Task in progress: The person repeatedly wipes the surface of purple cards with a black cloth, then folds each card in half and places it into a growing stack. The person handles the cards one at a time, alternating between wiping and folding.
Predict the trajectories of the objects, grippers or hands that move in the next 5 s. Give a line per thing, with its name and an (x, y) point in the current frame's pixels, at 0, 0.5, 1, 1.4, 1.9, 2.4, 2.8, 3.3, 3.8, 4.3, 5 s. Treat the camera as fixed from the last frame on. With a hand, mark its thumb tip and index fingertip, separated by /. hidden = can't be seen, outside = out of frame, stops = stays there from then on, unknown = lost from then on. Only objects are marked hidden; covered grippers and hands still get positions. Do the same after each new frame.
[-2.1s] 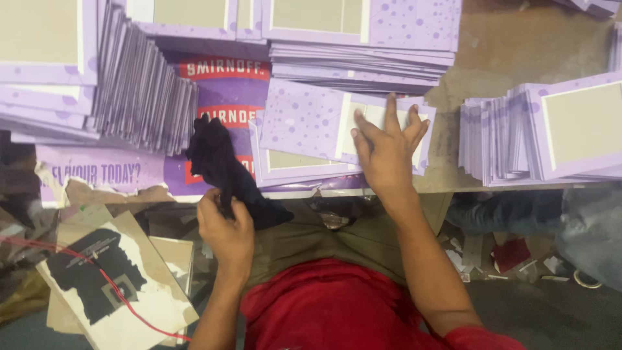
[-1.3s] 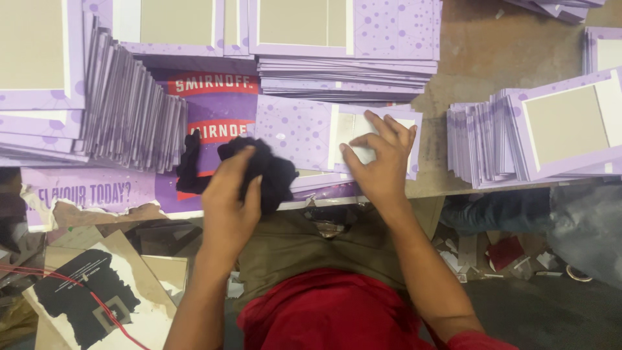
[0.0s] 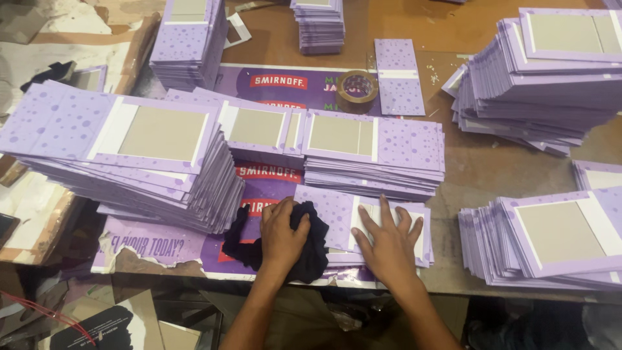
black cloth: (292, 243) (291, 242) (294, 239) (292, 237) (305, 232) (310, 235) (306, 232) (309, 228) (317, 229) (306, 233) (304, 232)
purple dotted card with white panel: (356, 223) (354, 223) (354, 223) (353, 224) (351, 235) (353, 236) (355, 236) (355, 234) stops
left hand: (307, 217)/(296, 200) (304, 221)/(293, 206) (304, 218)/(294, 203) (296, 225)/(291, 210) (360, 229)/(363, 208) (363, 234)/(366, 228) (357, 230)/(361, 223) (361, 227)/(365, 221) (360, 229)/(358, 229) (357, 232)/(353, 233) (355, 228)/(351, 228)
right hand: (354, 230)/(362, 210) (380, 221)/(399, 193) (361, 233)/(369, 212) (365, 236)/(364, 220) (371, 236)/(370, 216) (380, 232)/(374, 215) stops

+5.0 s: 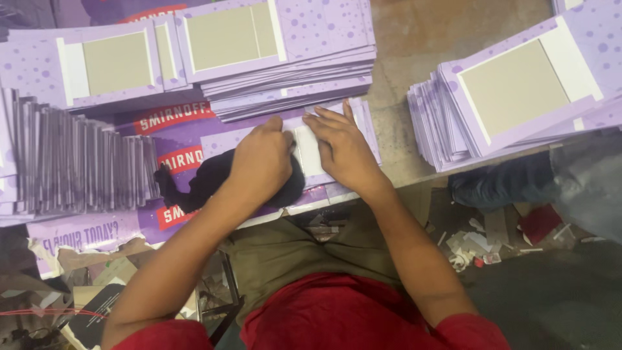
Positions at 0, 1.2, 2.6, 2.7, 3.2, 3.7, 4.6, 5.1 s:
black cloth: (224, 175) (232, 167) (177, 202) stops
purple dotted card with white panel: (290, 151) (295, 147) (283, 156) (283, 155) (290, 151) (285, 151) (280, 9) outside
left hand: (291, 146)/(288, 147) (291, 135)/(294, 133) (235, 168)/(210, 142) (236, 167)/(211, 142) (242, 159)/(216, 133) (231, 155)/(205, 131) (232, 155)/(211, 138) (195, 143)/(161, 119)
right hand: (328, 143)/(308, 122) (327, 139)/(306, 119) (274, 203)/(271, 160) (316, 149)/(339, 109) (294, 179)/(295, 128) (327, 197)/(332, 115) (340, 41)/outside (318, 78)/outside

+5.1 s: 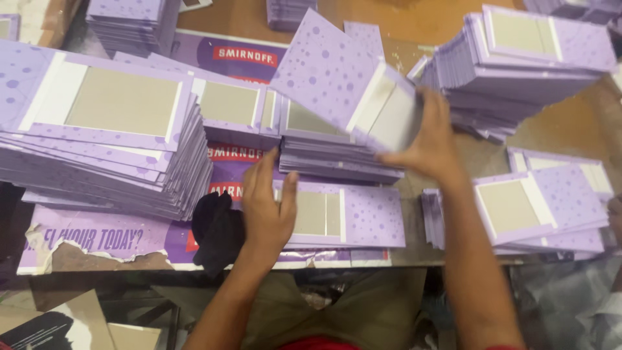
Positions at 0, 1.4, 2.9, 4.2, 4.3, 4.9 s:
purple dotted card with white panel: (352, 92) (317, 202) (317, 205) (317, 204) stops
left hand: (294, 174)/(273, 149) (347, 198)/(350, 177) (359, 220)/(351, 180) (329, 195)/(318, 197) (331, 195)/(320, 197) (333, 191)/(321, 192)
right hand: (380, 158)/(423, 89) (352, 221)/(382, 195) (371, 189)/(372, 203) (362, 197)/(367, 183) (358, 193)/(362, 178) (350, 195)/(358, 168)

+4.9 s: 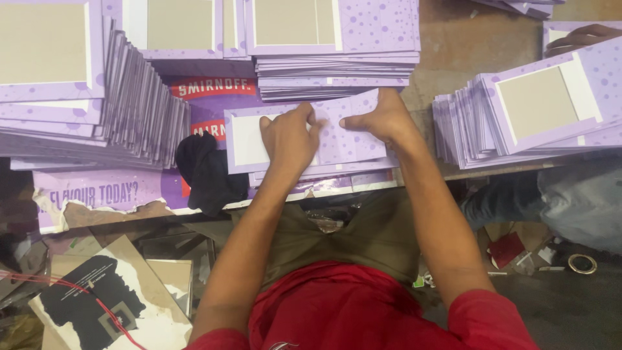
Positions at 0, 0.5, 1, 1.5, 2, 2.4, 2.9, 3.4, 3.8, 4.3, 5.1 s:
purple dotted card with white panel: (306, 134) (311, 134) (308, 135) (313, 128) (293, 135) (302, 138) (299, 134) (298, 132) (294, 131) (304, 136) (305, 136)
left hand: (324, 122)/(311, 125) (314, 107)/(310, 103) (314, 147)/(310, 147) (323, 177)/(322, 178) (312, 158)/(329, 130) (313, 174)/(334, 149) (316, 168)/(331, 143) (322, 166)/(332, 141) (318, 148)/(323, 138) (311, 112)/(300, 108) (313, 120)/(292, 85)
right hand: (344, 124)/(352, 91) (348, 118)/(355, 99) (347, 116)/(358, 97) (353, 113)/(360, 92) (371, 144)/(376, 122) (357, 125)/(364, 107) (348, 123)/(374, 93) (348, 106)/(370, 93) (352, 153)/(365, 140) (353, 131)/(354, 116) (349, 134)/(351, 118)

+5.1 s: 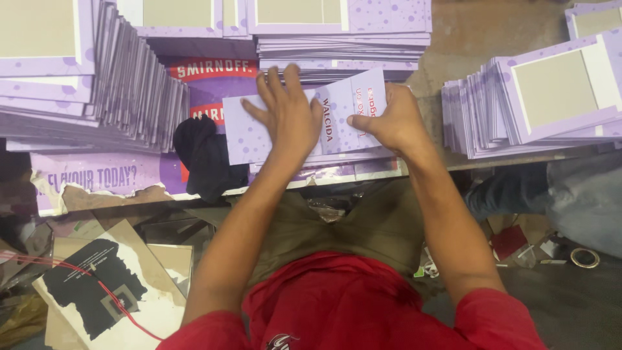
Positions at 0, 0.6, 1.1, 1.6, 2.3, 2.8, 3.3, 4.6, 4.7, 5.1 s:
purple dotted card with white panel: (306, 122) (305, 117) (312, 132) (307, 130) (349, 38) (357, 3) outside stops
purple dotted card with gray panel: (333, 152) (333, 152) (333, 152) (333, 152) (333, 152) (333, 152) (334, 114) (330, 113) (329, 114) (335, 114)
left hand: (316, 105)/(294, 67) (318, 152)/(303, 125) (285, 177)/(308, 141) (319, 169)/(314, 127) (292, 85)/(319, 56) (320, 52)/(317, 1) (357, 158)/(364, 85) (356, 154)/(353, 96) (355, 154)/(355, 96) (356, 155)/(367, 107)
right hand: (353, 120)/(355, 103) (369, 124)/(368, 104) (386, 120)/(389, 99) (361, 126)/(375, 100) (429, 46)/(441, 19) (413, 10)/outside (392, 112)/(408, 107) (397, 123)/(398, 144) (395, 129)/(392, 148) (379, 96)/(403, 90)

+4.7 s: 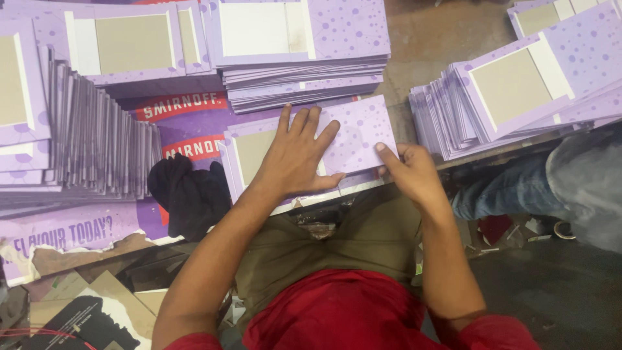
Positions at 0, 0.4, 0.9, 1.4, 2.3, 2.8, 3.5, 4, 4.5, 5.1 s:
purple dotted card with gray panel: (313, 147) (327, 147) (314, 145) (308, 150) (308, 155) (311, 153) (311, 159) (319, 159) (319, 158) (300, 166)
left hand: (342, 174)/(333, 120) (343, 175)/(347, 128) (340, 177)/(342, 130) (340, 177)/(340, 131) (340, 177)/(341, 130) (340, 179)/(342, 131) (342, 178)/(337, 127) (340, 170)/(326, 121) (328, 149)/(314, 119) (323, 151)/(312, 120)
right hand: (376, 145)/(376, 162) (356, 114)/(377, 106) (368, 159)/(388, 123) (352, 116)/(374, 94) (353, 113)/(375, 98) (363, 167)/(385, 143) (354, 115)/(373, 103) (363, 163)/(378, 128) (359, 150)/(363, 125) (346, 161)/(347, 131)

